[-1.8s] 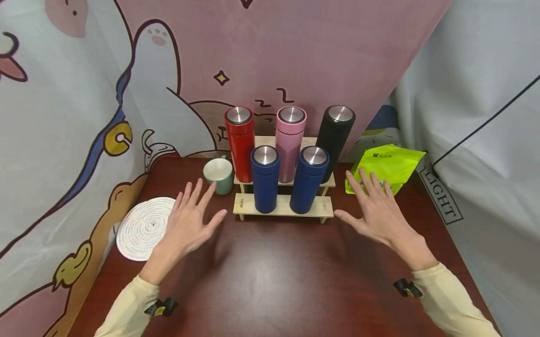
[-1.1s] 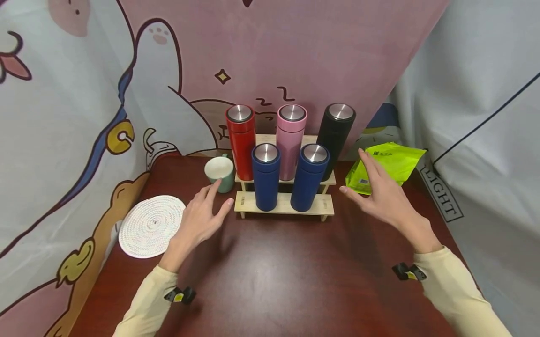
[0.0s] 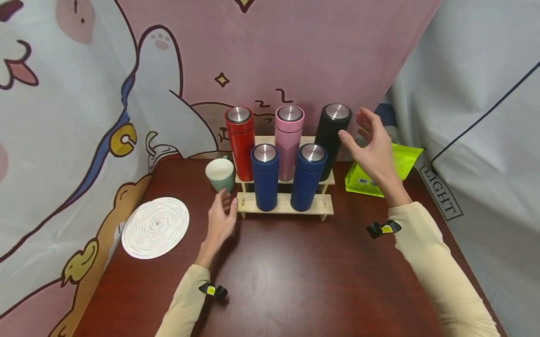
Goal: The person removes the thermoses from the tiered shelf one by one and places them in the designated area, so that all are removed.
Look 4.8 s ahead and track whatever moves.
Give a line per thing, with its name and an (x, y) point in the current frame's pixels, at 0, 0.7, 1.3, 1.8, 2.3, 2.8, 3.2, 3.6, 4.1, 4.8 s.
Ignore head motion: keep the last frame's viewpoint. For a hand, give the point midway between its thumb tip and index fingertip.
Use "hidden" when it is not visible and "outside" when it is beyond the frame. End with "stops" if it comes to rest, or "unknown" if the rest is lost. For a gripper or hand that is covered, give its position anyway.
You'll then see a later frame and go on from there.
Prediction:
black thermos: (332, 137) (330, 137) (330, 137) (333, 139) (345, 145) (368, 156) (386, 162) (402, 166) (420, 175) (431, 191)
left hand: (236, 194) (244, 196) stops
right hand: (357, 121) (344, 115) (342, 117) (345, 118) (364, 120) (391, 128) (411, 135) (429, 140) (454, 151) (471, 171)

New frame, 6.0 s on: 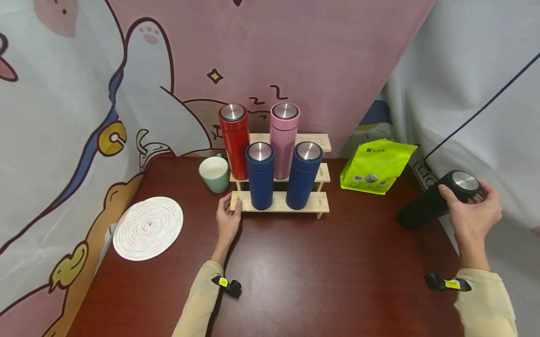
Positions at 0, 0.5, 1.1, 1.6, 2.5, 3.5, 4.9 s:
right hand: (471, 183) (475, 175) (477, 150) (451, 139) (406, 127) (369, 118) (304, 111)

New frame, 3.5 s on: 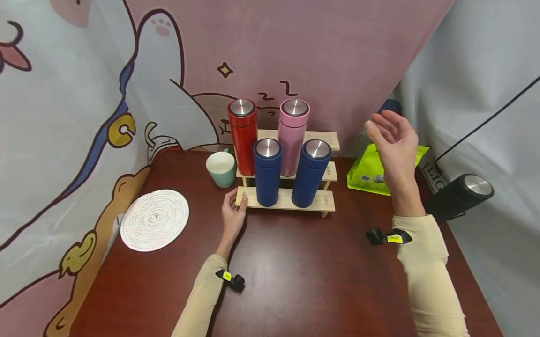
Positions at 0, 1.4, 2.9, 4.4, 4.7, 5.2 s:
pink thermos: (292, 137) (292, 137) (297, 136) (346, 138) (354, 140) (370, 153)
right hand: (381, 117) (315, 108) (305, 108) (363, 105) (375, 107) (395, 121)

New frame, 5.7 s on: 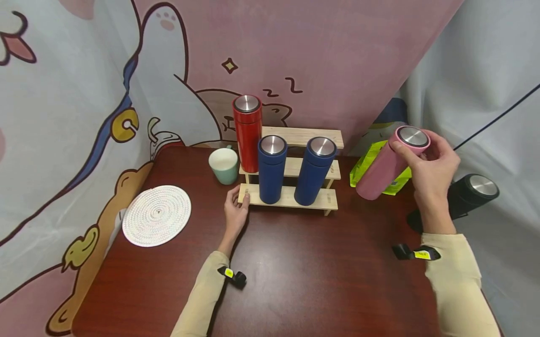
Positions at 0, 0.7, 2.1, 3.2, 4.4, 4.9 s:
pink thermos: (389, 164) (403, 184) (414, 200) stops
right hand: (415, 136) (428, 160) (442, 180) (436, 153) (368, 104) (332, 93)

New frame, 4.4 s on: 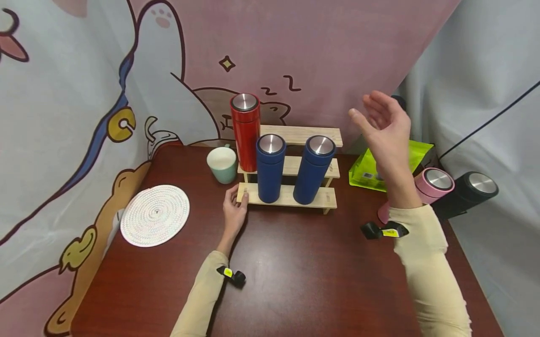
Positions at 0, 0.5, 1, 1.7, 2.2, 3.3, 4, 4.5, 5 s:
red thermos: (246, 131) (246, 131) (246, 131) (246, 131) (245, 133) (261, 128) (285, 125) (299, 128) (314, 127)
right hand: (367, 102) (331, 92) (296, 89) (260, 97) (250, 103) (268, 101) (295, 97) (311, 98) (328, 97)

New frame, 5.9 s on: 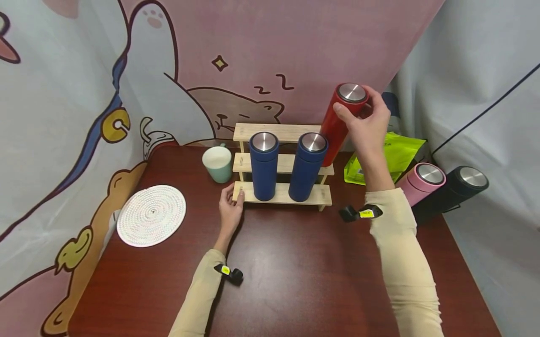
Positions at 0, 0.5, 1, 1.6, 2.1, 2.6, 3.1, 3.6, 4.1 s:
red thermos: (338, 125) (355, 134) (371, 146) (376, 165) (375, 179) (375, 188) (374, 191) stops
right hand: (354, 94) (377, 103) (394, 117) (399, 142) (398, 158) (399, 166) (396, 171) (397, 170) (399, 154)

